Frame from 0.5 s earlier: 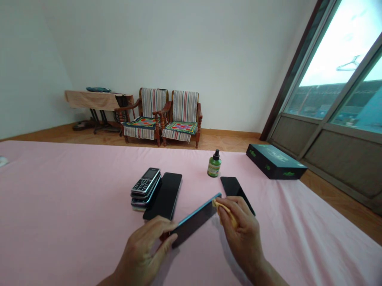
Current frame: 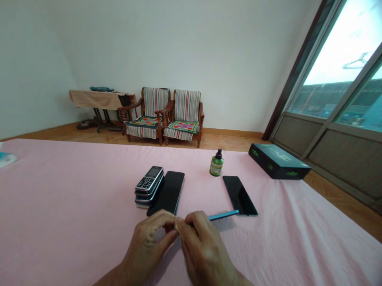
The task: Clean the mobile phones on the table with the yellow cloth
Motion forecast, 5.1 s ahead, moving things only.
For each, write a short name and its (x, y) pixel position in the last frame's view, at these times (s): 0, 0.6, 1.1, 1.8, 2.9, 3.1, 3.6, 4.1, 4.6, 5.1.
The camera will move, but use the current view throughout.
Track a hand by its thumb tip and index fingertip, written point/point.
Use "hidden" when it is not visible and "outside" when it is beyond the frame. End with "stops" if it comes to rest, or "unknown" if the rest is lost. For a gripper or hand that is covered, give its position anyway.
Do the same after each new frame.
blue smartphone: (212, 218) (202, 221) (209, 211) (199, 214) (197, 213) (197, 212) (197, 213) (197, 216) (195, 215) (191, 212)
yellow cloth: (177, 225) (214, 218) (176, 223) (227, 205) (225, 221) (227, 206) (224, 218) (212, 206) (226, 204) (224, 212)
left hand: (181, 228)/(180, 234) (181, 228)/(181, 229) (177, 227)/(179, 229) (176, 222)/(178, 225) (174, 216)/(174, 218) (174, 217)/(173, 219) (173, 217)/(174, 219) (178, 224)/(181, 225) (175, 215)/(173, 222) (171, 207)/(167, 211)
right hand: (185, 233)/(173, 226) (219, 223)/(209, 215) (186, 225)/(174, 221) (229, 203)/(223, 197) (226, 209)/(223, 218) (227, 199)/(222, 198) (228, 212)/(225, 221) (215, 208)/(207, 198) (227, 195)/(223, 191) (219, 200)/(217, 198)

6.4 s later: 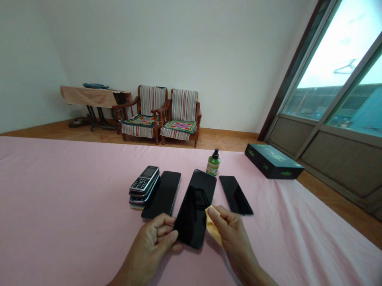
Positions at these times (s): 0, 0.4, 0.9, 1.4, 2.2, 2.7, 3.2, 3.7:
blue smartphone: (196, 208) (201, 212) (195, 229) (218, 221) (198, 225) stops
yellow cloth: (213, 226) (221, 224) (212, 226) (180, 229) (225, 214) (234, 216) (226, 232) (233, 220)
left hand: (184, 231)/(181, 229) (186, 238)/(186, 226) (176, 233)/(182, 225) (177, 230)/(178, 229) (175, 226)/(175, 231) (171, 226)/(174, 227) stops
right hand: (208, 207)/(209, 224) (211, 210)/(212, 220) (217, 225)/(217, 239) (186, 232)/(173, 222) (228, 213)/(220, 203) (235, 209)/(229, 203) (229, 222)/(225, 233) (233, 212)/(225, 204)

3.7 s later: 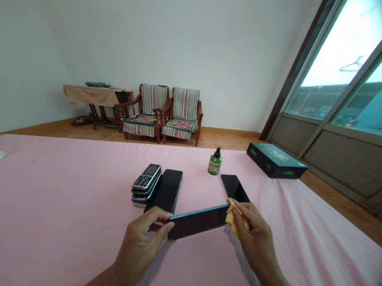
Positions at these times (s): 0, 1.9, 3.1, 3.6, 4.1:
blue smartphone: (199, 222) (211, 231) (214, 238) (213, 239) (209, 230)
left hand: (172, 222)/(174, 223) (194, 217)/(191, 198) (201, 228)/(192, 203) (202, 230)/(193, 205) (200, 249)/(200, 241)

